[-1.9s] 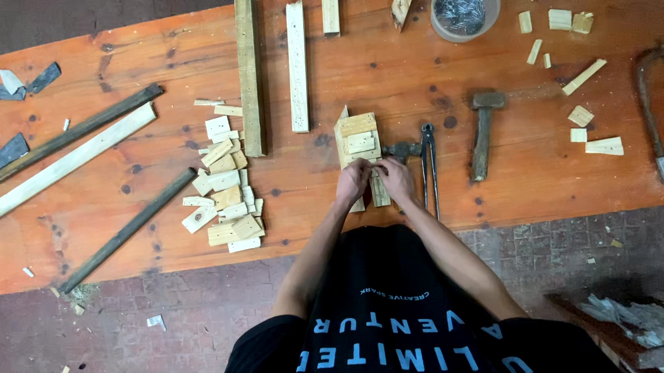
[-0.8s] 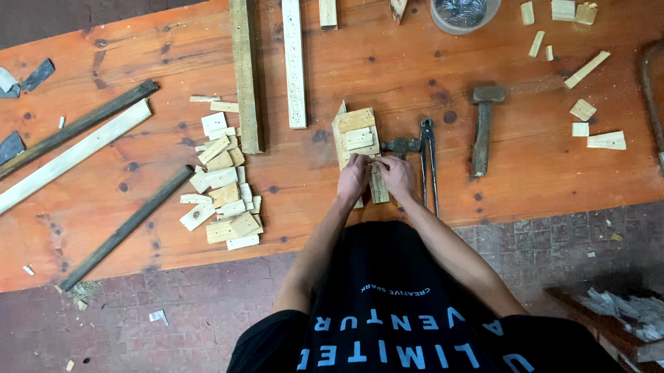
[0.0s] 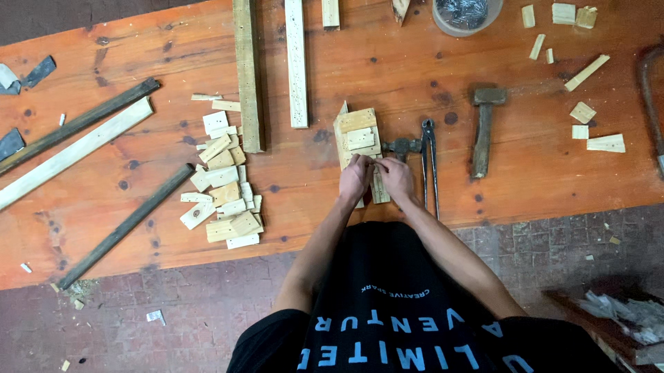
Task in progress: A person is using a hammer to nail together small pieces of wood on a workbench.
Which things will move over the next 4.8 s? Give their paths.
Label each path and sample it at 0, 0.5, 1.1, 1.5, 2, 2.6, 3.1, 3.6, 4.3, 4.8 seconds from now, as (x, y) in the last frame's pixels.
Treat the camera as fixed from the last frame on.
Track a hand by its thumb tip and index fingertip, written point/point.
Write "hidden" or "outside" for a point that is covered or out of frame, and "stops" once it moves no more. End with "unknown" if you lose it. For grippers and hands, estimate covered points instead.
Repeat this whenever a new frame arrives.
yellow-handled ball-peen hammer: (402, 157) (402, 157) (410, 163) (396, 178) (393, 178) (391, 177) (400, 172) (391, 179) (394, 178) (409, 169)
left hand: (373, 167)/(372, 164) (374, 165)/(373, 163) (375, 165)/(373, 163) (376, 165)/(373, 163) (374, 165)/(371, 163) (374, 165)/(371, 163) (351, 175)/(334, 171) (353, 189)/(341, 190) stops
right hand: (378, 164)/(373, 161) (380, 168)/(377, 160) (406, 172)/(415, 173) (403, 175)/(396, 194) (400, 176)/(393, 196) (397, 173)/(392, 193) (407, 172)/(404, 197) (395, 181)/(391, 196) (397, 181)/(393, 200) (416, 168)/(404, 189)

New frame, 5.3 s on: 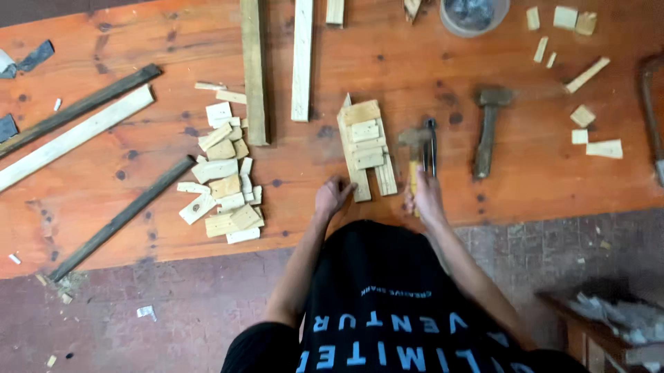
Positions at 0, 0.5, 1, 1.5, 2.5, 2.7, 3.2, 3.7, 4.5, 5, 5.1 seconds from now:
tan rectangular wood slat: (225, 186) (225, 186) (225, 186) (225, 186) (225, 186) (225, 190) (233, 183) (294, 178) (371, 180) stops
left hand: (355, 185)/(346, 187) (355, 188)/(346, 191) (354, 183)/(347, 186) (360, 174)/(357, 183) (210, 199)/(213, 196) (203, 204)/(198, 189) (196, 190)/(201, 179) (267, 185)/(266, 171) (355, 186)/(353, 182) stops
right hand: (419, 166)/(408, 185) (411, 162)/(419, 165) (405, 162)/(414, 159) (401, 171)/(414, 161) (246, 200)/(250, 194) (231, 189)/(237, 186) (237, 178)/(240, 177) (302, 174)/(305, 172) (389, 174)/(391, 171) stops

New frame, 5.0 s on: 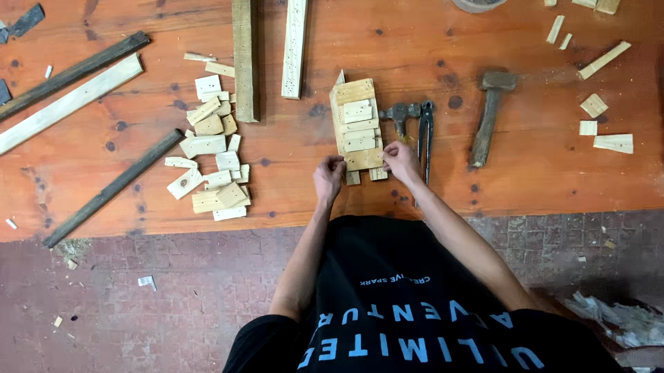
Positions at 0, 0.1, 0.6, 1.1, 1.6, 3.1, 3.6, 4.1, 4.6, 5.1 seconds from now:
small metal nail: hidden hidden hidden hidden hidden hidden (394, 109) (350, 151) stops
left hand: (345, 164)/(343, 159) (344, 165)/(343, 160) (327, 151)/(330, 153) (361, 111)/(367, 116) (437, 16)/(439, 26) (443, 13)/(445, 21) (397, 105)/(394, 100) (352, 151)/(351, 149) (348, 155)/(350, 155) (350, 158)/(352, 156)
right hand: (382, 153)/(385, 151) (383, 153)/(385, 151) (386, 145)/(386, 148) (417, 116)/(414, 118) (477, 13)/(479, 15) outside (395, 119)/(394, 112) (387, 143)/(384, 140) (482, 302)/(481, 304) (500, 305)/(497, 304)

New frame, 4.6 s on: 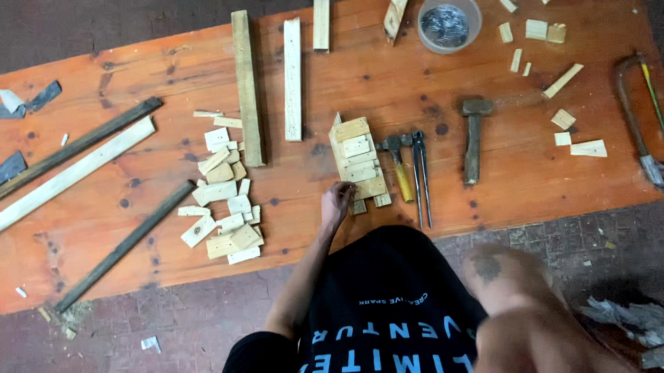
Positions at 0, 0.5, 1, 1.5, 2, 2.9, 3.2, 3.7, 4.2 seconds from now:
yellow-handled ball-peen hammer: (398, 165) (398, 165) (398, 165) (398, 165) (398, 162) (398, 164) (397, 165) (401, 164) (393, 191)
right hand: (503, 313)/(503, 315) (520, 315)/(517, 315) outside (392, 169)/(397, 169) (392, 185)/(409, 172) (399, 185)/(407, 176) (393, 187)/(407, 176) (402, 180)/(411, 171) (399, 189)/(394, 209)

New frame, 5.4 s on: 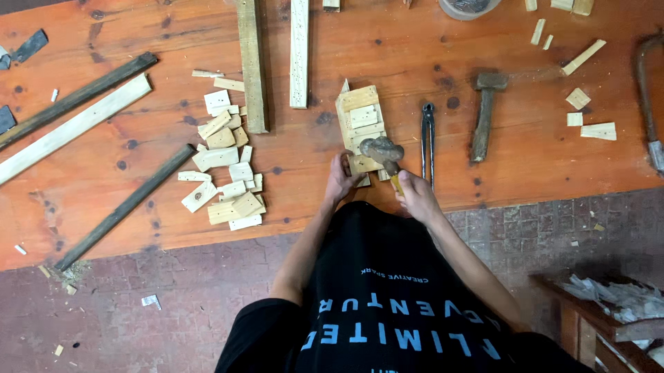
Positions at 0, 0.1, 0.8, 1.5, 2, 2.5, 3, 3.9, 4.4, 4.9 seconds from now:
yellow-handled ball-peen hammer: (393, 174) (384, 171) (380, 173) (380, 169) (375, 174) (374, 172) (383, 173) (407, 140) (406, 144) (405, 138)
tan rectangular wood slat: (365, 164) (365, 164) (365, 164) (365, 164) (365, 164) (365, 164) (365, 164) (373, 155) stops
left hand: (366, 174)/(352, 153) (366, 173)/(352, 152) (366, 172)/(353, 153) (365, 173)/(347, 149) (364, 173)/(345, 149) (363, 170)/(345, 148) (364, 172)/(346, 149) (364, 170)/(346, 146) (374, 149)/(370, 142) (426, 87)/(422, 83)
right hand: (400, 170)/(393, 193) (391, 168)/(388, 189) (390, 172)/(387, 192) (385, 169)/(384, 186) (378, 174)/(382, 185) (380, 171)/(380, 191) (388, 173)/(387, 190) (401, 154)/(411, 148) (408, 144)/(417, 141) (456, 76)/(461, 78)

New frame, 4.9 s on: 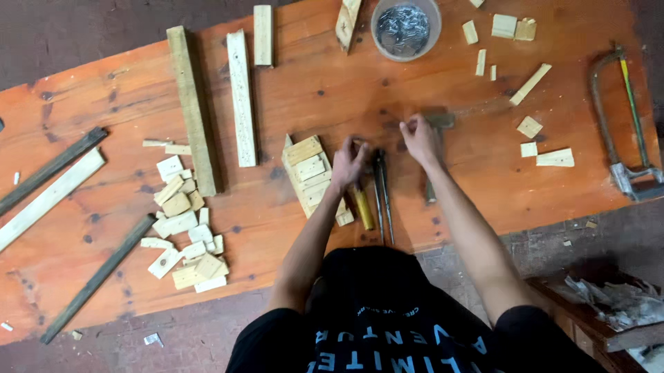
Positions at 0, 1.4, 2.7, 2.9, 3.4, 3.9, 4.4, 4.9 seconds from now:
yellow-handled ball-peen hammer: (359, 193) (359, 193) (359, 193) (359, 193) (358, 191) (359, 190) (368, 194) (364, 223)
small metal nail: hidden hidden (329, 198) (330, 204) (333, 205) (340, 204) stops
left hand: (367, 145)/(364, 139) (373, 79)/(370, 81) (331, 205)/(328, 199) (329, 211)/(326, 207) (334, 208)/(334, 204) (340, 208)/(340, 205) stops
right hand: (401, 123)/(408, 123) (398, 31)/(394, 32) (337, 192)/(334, 194) (333, 199)/(329, 200) (356, 208)/(366, 200) (355, 209)/(368, 198) (365, 202)/(376, 201) (364, 228)/(364, 234)

